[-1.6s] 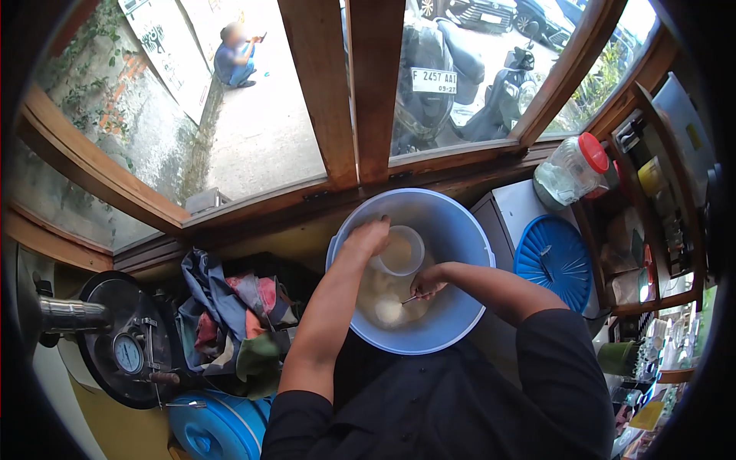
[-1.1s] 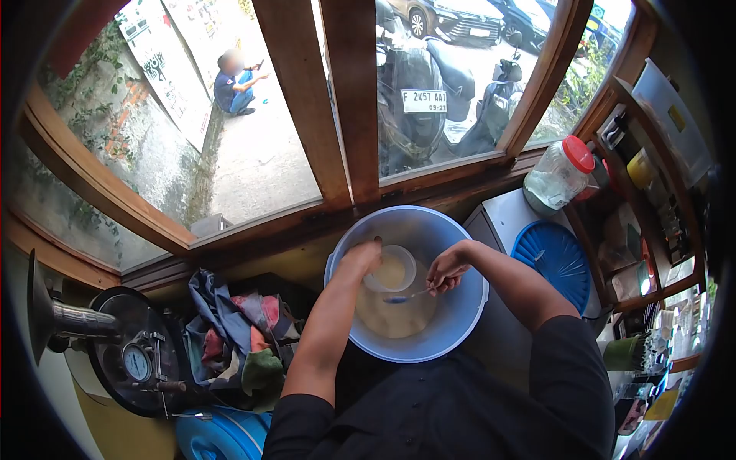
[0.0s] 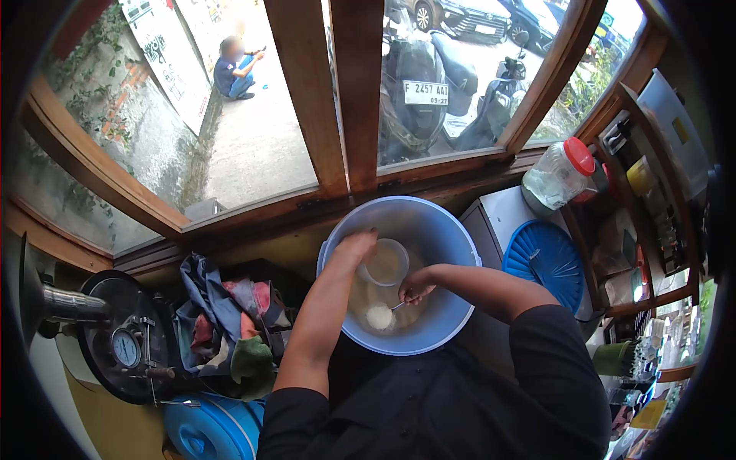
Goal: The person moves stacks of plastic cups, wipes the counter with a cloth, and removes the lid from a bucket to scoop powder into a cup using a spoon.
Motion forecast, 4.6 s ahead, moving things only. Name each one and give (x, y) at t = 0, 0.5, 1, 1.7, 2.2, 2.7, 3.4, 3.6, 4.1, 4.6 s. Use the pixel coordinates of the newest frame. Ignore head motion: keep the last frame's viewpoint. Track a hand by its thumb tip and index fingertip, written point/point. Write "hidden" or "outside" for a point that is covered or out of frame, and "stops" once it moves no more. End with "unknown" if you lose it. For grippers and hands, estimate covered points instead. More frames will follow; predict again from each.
metal spoon: (386, 312) (404, 291) (398, 294) (390, 298) (418, 298) (407, 300) (390, 302) (394, 271) (412, 284) (403, 286)
right hand: (406, 301)/(404, 305) (433, 278)/(433, 284) (422, 288)/(422, 284) (416, 290)/(416, 294) (443, 285)/(445, 283) (387, 284)/(389, 283) (418, 291)/(420, 296) (428, 266)/(426, 271) (426, 277)/(424, 275) (384, 289)/(382, 284)

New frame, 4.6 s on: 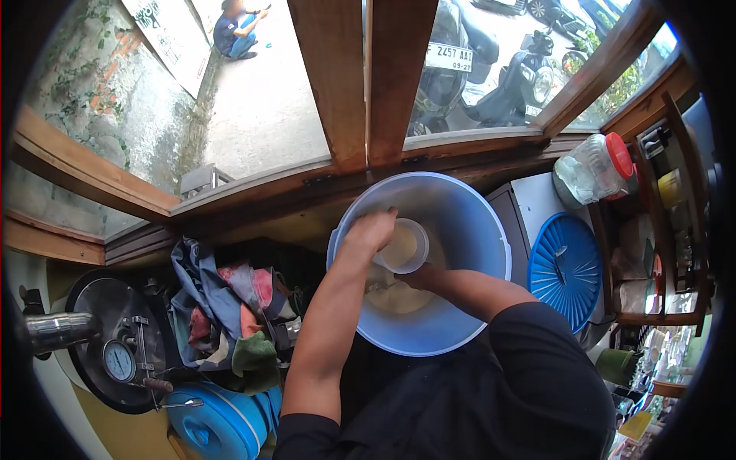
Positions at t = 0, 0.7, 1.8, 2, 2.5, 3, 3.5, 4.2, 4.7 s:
clear plastic measuring cup: (401, 246) (400, 246) (419, 261) (416, 250) (408, 250) (416, 271) (424, 301) (458, 331) (449, 316)
metal spoon: (420, 273) (404, 279) (457, 277) (455, 276) hidden hidden hidden hidden hidden
large light-blue bucket: (419, 263) (419, 263) (419, 263) (419, 263) (419, 263) (423, 288) (424, 298) (457, 330) (441, 308)
left hand: (385, 227)/(389, 217) (388, 232)/(388, 220) (398, 244)/(399, 241) (398, 238)/(398, 232) (391, 237)/(390, 225) (395, 264)/(390, 250) (405, 292)/(399, 279) (440, 324)/(433, 314) (432, 302)/(425, 292)
right hand: (397, 272)/(395, 266) (434, 265)/(429, 268) (477, 263)/(483, 262) (468, 260)/(467, 256) (398, 255)/(395, 248) (404, 264)/(403, 258) (409, 270)/(410, 264) (437, 286)/(432, 274) (443, 273)/(441, 269)

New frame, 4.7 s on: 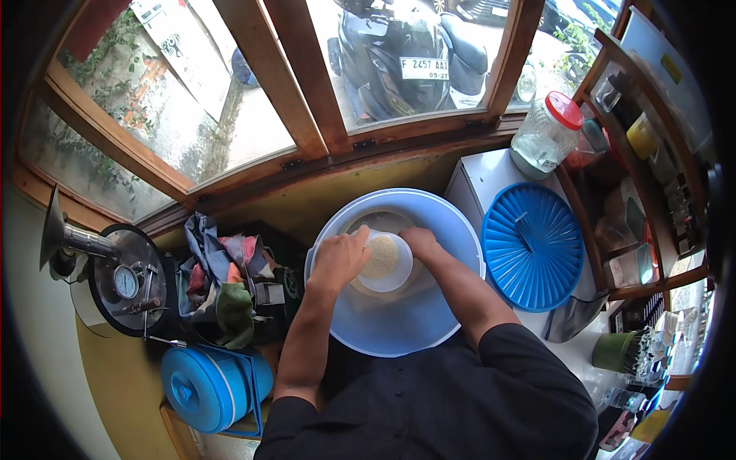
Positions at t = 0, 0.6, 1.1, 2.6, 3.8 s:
clear plastic measuring cup: (382, 261) (368, 215) (368, 218) (367, 217) (365, 223)
metal spoon: hidden (395, 285) (370, 276) (396, 283) hidden
large light-blue bucket: (396, 273) (383, 235) stops
left hand: (363, 246)/(357, 237) (352, 203)/(354, 196) (351, 209)/(354, 203) (350, 205)/(356, 200) (350, 210)/(353, 208)
right hand: (405, 246)/(404, 244) (406, 259)/(407, 258) (400, 262)/(402, 268) (418, 265)/(419, 267) (410, 242)/(412, 240)

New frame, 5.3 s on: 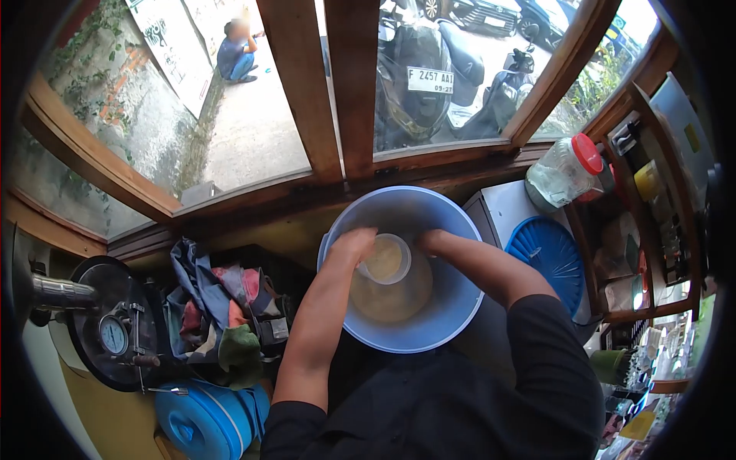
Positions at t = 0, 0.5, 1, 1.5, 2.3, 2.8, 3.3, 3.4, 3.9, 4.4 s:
metal spoon: hidden (406, 307) (388, 307) (402, 266) (389, 306) (400, 299) (433, 272) (433, 272) (404, 291) (380, 306)
right hand: (422, 256)/(419, 252) (422, 289)/(420, 290) (417, 295)/(418, 301) (421, 247)/(423, 251) (408, 295)/(406, 295) (428, 282)/(431, 288) (450, 246)/(452, 252) (446, 249)/(446, 249) (427, 278)/(423, 276) (405, 294)/(398, 296)

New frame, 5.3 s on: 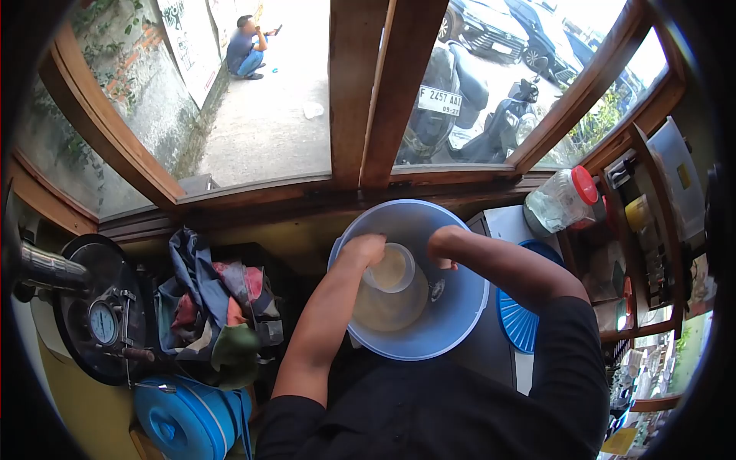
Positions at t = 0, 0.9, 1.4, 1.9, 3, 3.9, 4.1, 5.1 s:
clear plastic measuring cup: (390, 268) (391, 263) (390, 267) (407, 256) (416, 263) (426, 317) (432, 328) (424, 310)
metal spoon: (438, 287) (386, 317) (411, 304) (433, 263) (427, 214) (432, 282) (448, 295) (438, 267)
large light-blue bucket: (408, 279) (408, 279) (408, 279) (408, 279) (408, 279) (440, 333) (435, 327) (410, 294)
left hand: (377, 255)/(379, 251) (376, 253)/(378, 247) (376, 256)/(376, 250) (391, 245)/(392, 240) (395, 258)/(392, 255) (387, 322)/(388, 303) (374, 331)/(372, 313) (340, 274)/(338, 257)
right hand: (453, 264)/(454, 268) (405, 307)/(400, 305) (439, 284)/(437, 289) (464, 241)/(464, 238) (444, 254)/(443, 254) (451, 309)/(447, 306) (459, 321)/(453, 318) (451, 300)/(446, 298)

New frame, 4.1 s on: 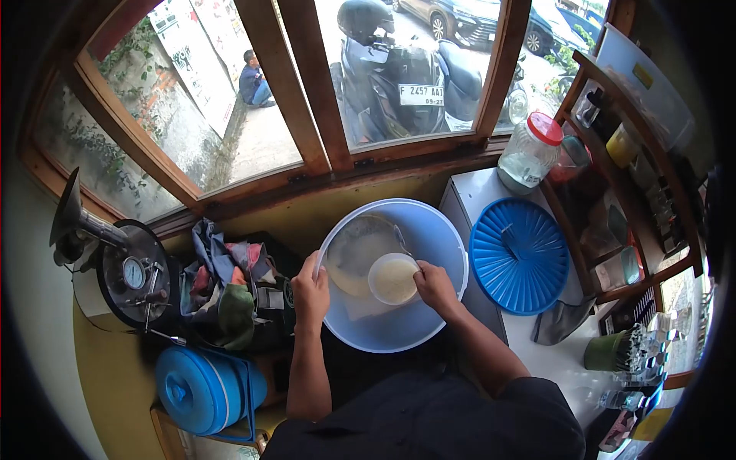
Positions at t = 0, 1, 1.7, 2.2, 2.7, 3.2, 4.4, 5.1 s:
clear plastic measuring cup: (394, 279) (385, 261) (364, 245) stops
metal spoon: (405, 246) (388, 219) (361, 224) (382, 233) (373, 260) (366, 283) (354, 273) (359, 264)
large light-blue bucket: (392, 275) (372, 249) (374, 243) stops
left hand: (322, 267)/(320, 252) (305, 230)/(305, 219) (348, 228)/(345, 222) (315, 198)/(310, 187) (315, 197)/(314, 190) stops
right hand: (418, 270)/(416, 270) (403, 248)/(403, 249) (381, 234)/(373, 229) (408, 227)/(410, 227) (405, 277)/(408, 277) (384, 277)/(389, 282) (369, 288)/(370, 287) (380, 266)/(383, 274)

